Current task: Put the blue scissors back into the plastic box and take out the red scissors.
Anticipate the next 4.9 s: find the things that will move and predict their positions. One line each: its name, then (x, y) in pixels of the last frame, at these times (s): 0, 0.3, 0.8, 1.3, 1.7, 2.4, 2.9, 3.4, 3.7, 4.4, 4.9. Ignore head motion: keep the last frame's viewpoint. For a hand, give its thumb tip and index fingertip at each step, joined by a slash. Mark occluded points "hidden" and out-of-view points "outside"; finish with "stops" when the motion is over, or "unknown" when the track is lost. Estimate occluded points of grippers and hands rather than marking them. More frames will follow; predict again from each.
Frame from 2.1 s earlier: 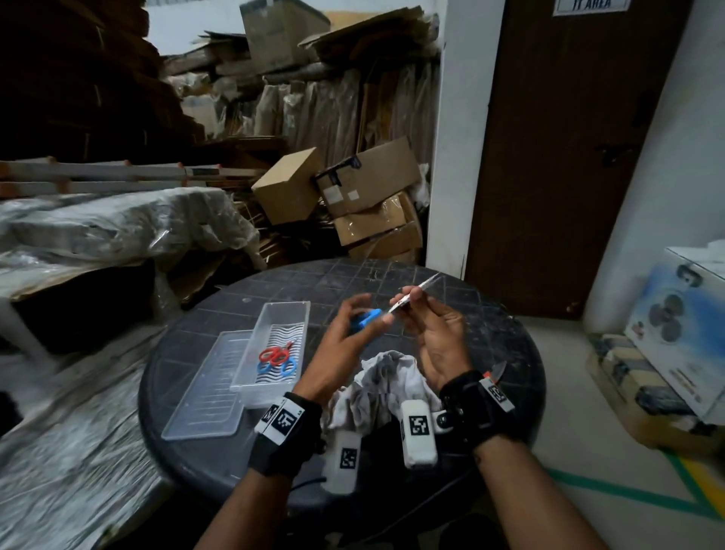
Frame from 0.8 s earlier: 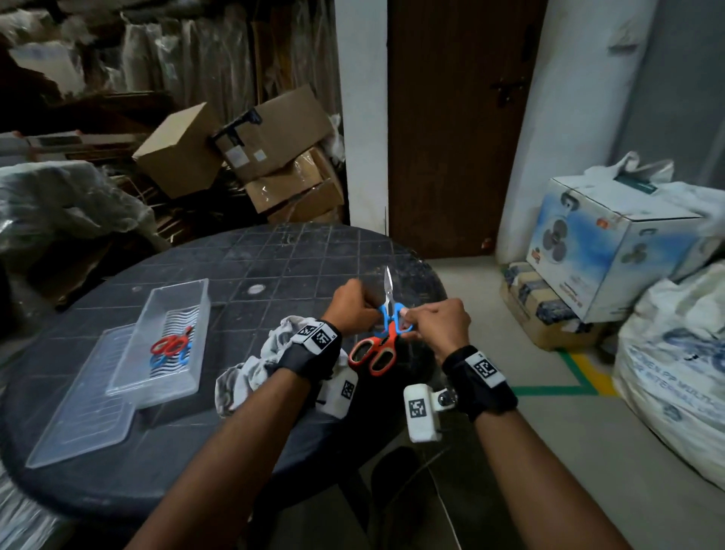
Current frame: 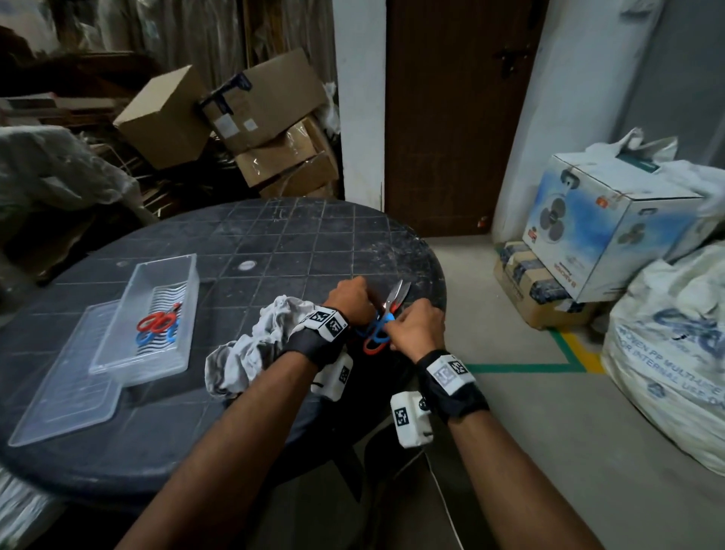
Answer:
large blue-handled scissors: (385, 320) (383, 308) (378, 291) (383, 310) (376, 308) stops
small red-handled scissors: (161, 321) (161, 321) (161, 321) (161, 321) (161, 321) (161, 321) (155, 297) (149, 269) (179, 247) (235, 241) (222, 243)
large orange-handled scissors: (383, 327) (382, 320) (376, 308) (373, 301) stops
left hand: (376, 315)/(383, 307) (371, 305)/(373, 299) (374, 295)/(367, 290) (368, 298)/(359, 294) (332, 270)/(331, 281) (152, 306)/(150, 311) (176, 303)/(161, 296) (151, 260)/(146, 271) (163, 254)/(167, 255) (216, 254)/(224, 253) (183, 249)/(196, 253)
right hand: (380, 319)/(392, 326) (384, 312)/(389, 309) (383, 291)/(378, 290) (387, 302)/(383, 300) (345, 261)/(344, 266) (176, 300)/(187, 306) (185, 312)/(187, 307) (164, 272)/(167, 288) (198, 256)/(195, 261) (249, 246)/(249, 248) (251, 251)/(247, 256)

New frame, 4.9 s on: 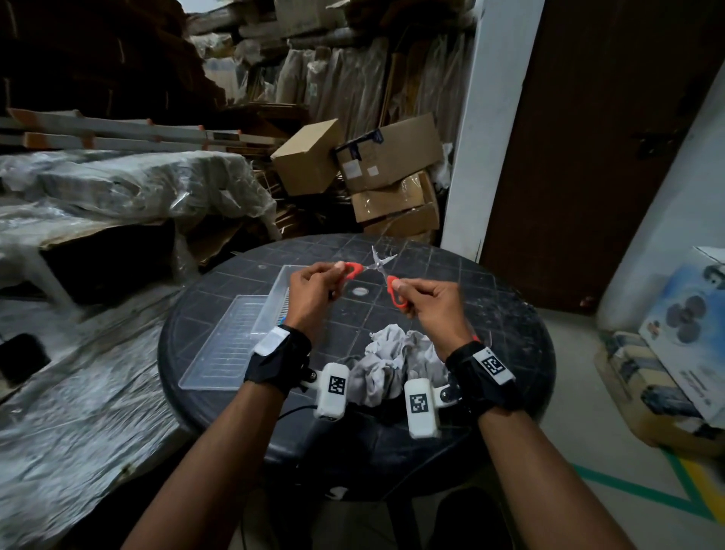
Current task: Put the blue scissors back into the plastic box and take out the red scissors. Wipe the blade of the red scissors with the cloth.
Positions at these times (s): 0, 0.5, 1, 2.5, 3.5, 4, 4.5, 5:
small red-handled scissors: (376, 270) (362, 284) (347, 293) (353, 319) (357, 323) (363, 307) (360, 307) (358, 320)
crumpled white cloth: (394, 361) (394, 361) (394, 361) (387, 333) (365, 330) (363, 336) (389, 329) (377, 338)
left hand: (342, 268)/(350, 273) (313, 254)/(320, 273) (301, 257)/(305, 280) (317, 279)/(316, 300) (323, 281)/(322, 304) (326, 286)/(326, 308) (323, 289)/(323, 310) (318, 285)/(320, 307)
right hand: (398, 281)/(392, 285) (380, 301)/(376, 304) (396, 317)/(397, 306) (410, 334)/(413, 328) (377, 319)/(375, 309) (363, 312)/(366, 307) (366, 313)/(369, 314) (390, 310)/(392, 311)

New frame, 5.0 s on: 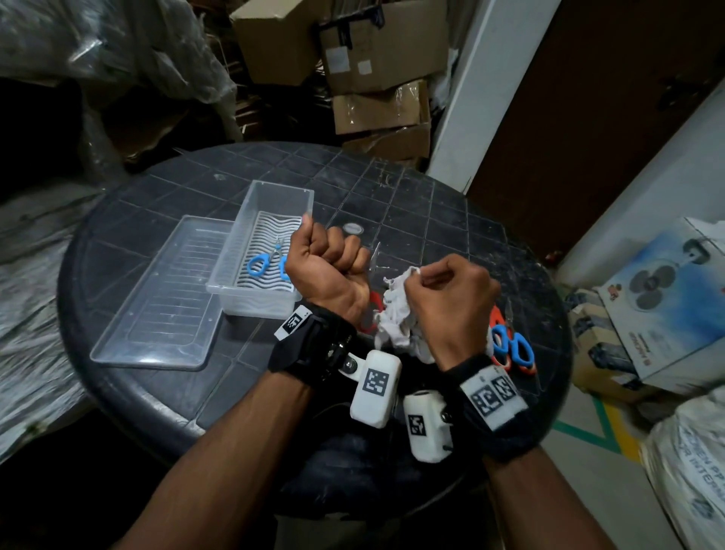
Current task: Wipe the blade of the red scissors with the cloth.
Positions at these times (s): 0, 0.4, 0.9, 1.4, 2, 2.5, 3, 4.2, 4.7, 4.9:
small red-handled scissors: (373, 284) (366, 288) (370, 257) (372, 256) (370, 283) (368, 258) (360, 279) (389, 214) (405, 219) (411, 219)
crumpled white cloth: (402, 314) (393, 312) (387, 319) (382, 317) (393, 326) (386, 324) (412, 342) (420, 312) (429, 307) (422, 300)
left hand: (314, 222)/(319, 259) (306, 220)/(311, 255) (311, 218)/(313, 255) (316, 220)/(316, 261) (312, 218)/(316, 259) (309, 220)/(313, 258) (318, 210)/(314, 241) (394, 237)/(406, 240) (393, 239)/(405, 242) (401, 239)/(410, 244)
right hand: (414, 270)/(419, 273) (413, 272)/(416, 269) (374, 269)/(390, 273) (378, 266)/(389, 276) (402, 267)/(409, 278) (383, 262)/(393, 274) (391, 287)/(406, 290) (427, 255)/(421, 255) (439, 247)/(441, 250) (429, 241)/(433, 247)

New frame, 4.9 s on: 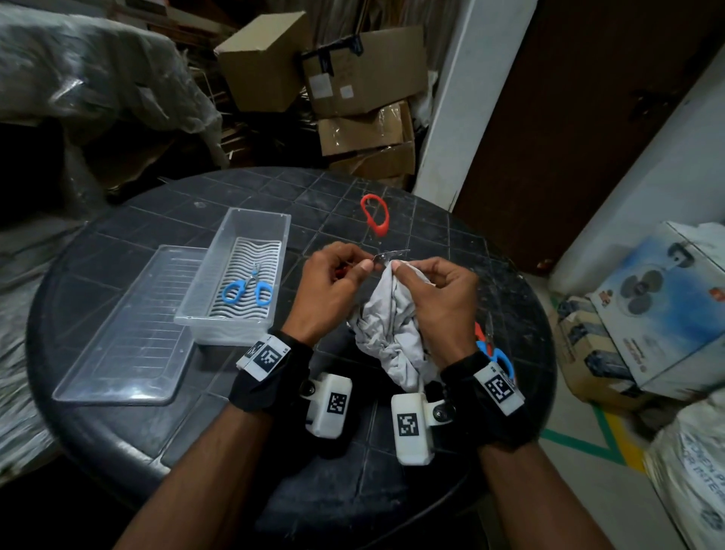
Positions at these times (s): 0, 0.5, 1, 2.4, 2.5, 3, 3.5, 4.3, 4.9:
small red-handled scissors: (378, 242) (374, 240) (369, 238) (345, 248) (337, 251) (306, 253) (333, 260) (322, 254) (324, 254)
crumpled white cloth: (391, 323) (388, 320) (395, 331) (362, 339) (357, 339) (360, 339) (353, 333) (345, 325) (349, 326)
left hand: (370, 262)/(378, 267) (363, 259)/(370, 263) (358, 258)/(368, 261) (274, 225)/(289, 251) (268, 227)/(286, 260) (225, 219)/(251, 263) (219, 227)/(262, 271) (240, 232)/(257, 283) (239, 234)/(254, 284)
right hand: (397, 263)/(402, 268) (387, 259)/(393, 268) (396, 271)/(401, 275) (356, 277)/(356, 280) (350, 279)/(351, 281) (360, 296)/(355, 281) (344, 280)/(343, 271) (323, 273)/(333, 270) (324, 271)/(336, 267)

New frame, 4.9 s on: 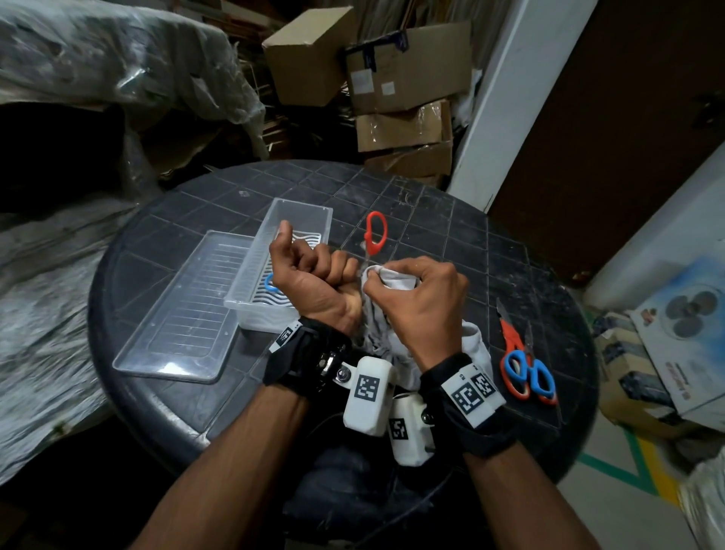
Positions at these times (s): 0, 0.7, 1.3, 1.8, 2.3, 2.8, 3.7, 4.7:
crumpled white cloth: (391, 323) (385, 320) (381, 314) (377, 319) (391, 326) (375, 318) (377, 320) (397, 330)
left hand: (292, 224)/(303, 274) (289, 223)/(301, 273) (285, 222)/(296, 271) (285, 220)/(294, 268) (292, 220)/(298, 268) (282, 222)/(289, 267) (291, 219)/(296, 268) (306, 221)/(309, 264)
right hand: (370, 266)/(382, 263) (371, 267)/(379, 263) (374, 267)/(380, 254) (368, 273)/(373, 271) (380, 269)/(382, 266) (374, 274)/(370, 264) (368, 275)/(373, 285) (392, 273)/(392, 271)

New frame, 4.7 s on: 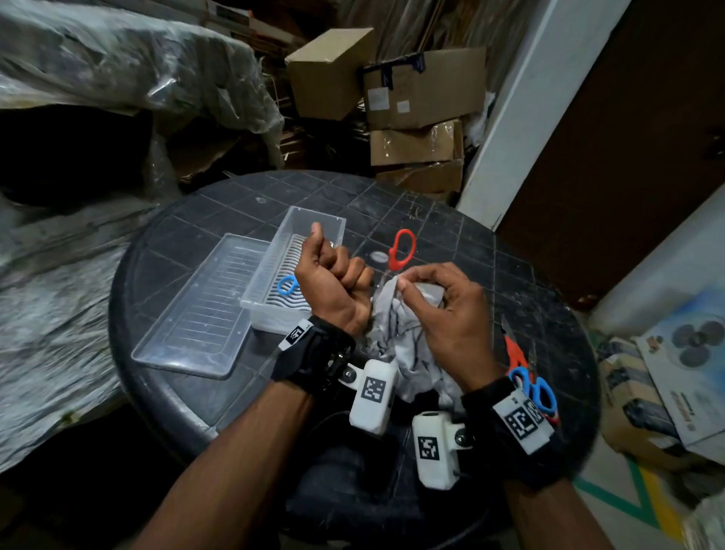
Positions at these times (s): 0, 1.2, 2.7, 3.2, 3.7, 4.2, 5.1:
small red-handled scissors: (394, 265) (385, 276) (361, 268) (365, 258) (387, 253) (429, 253) (474, 291)
crumpled white cloth: (406, 338) (399, 360) (404, 362) (400, 352) stops
left hand: (324, 229)/(324, 270) (330, 231)/(321, 263) (319, 232)/(307, 259) (291, 225)/(305, 264) (321, 226)/(331, 242) (410, 229)/(423, 256) (447, 302)/(452, 288)
right hand: (403, 283)/(403, 281) (375, 296)/(379, 314) (418, 333)/(429, 359) (413, 298)/(403, 295) (397, 243)/(398, 237) (450, 229)/(449, 220) (495, 316)/(497, 302)

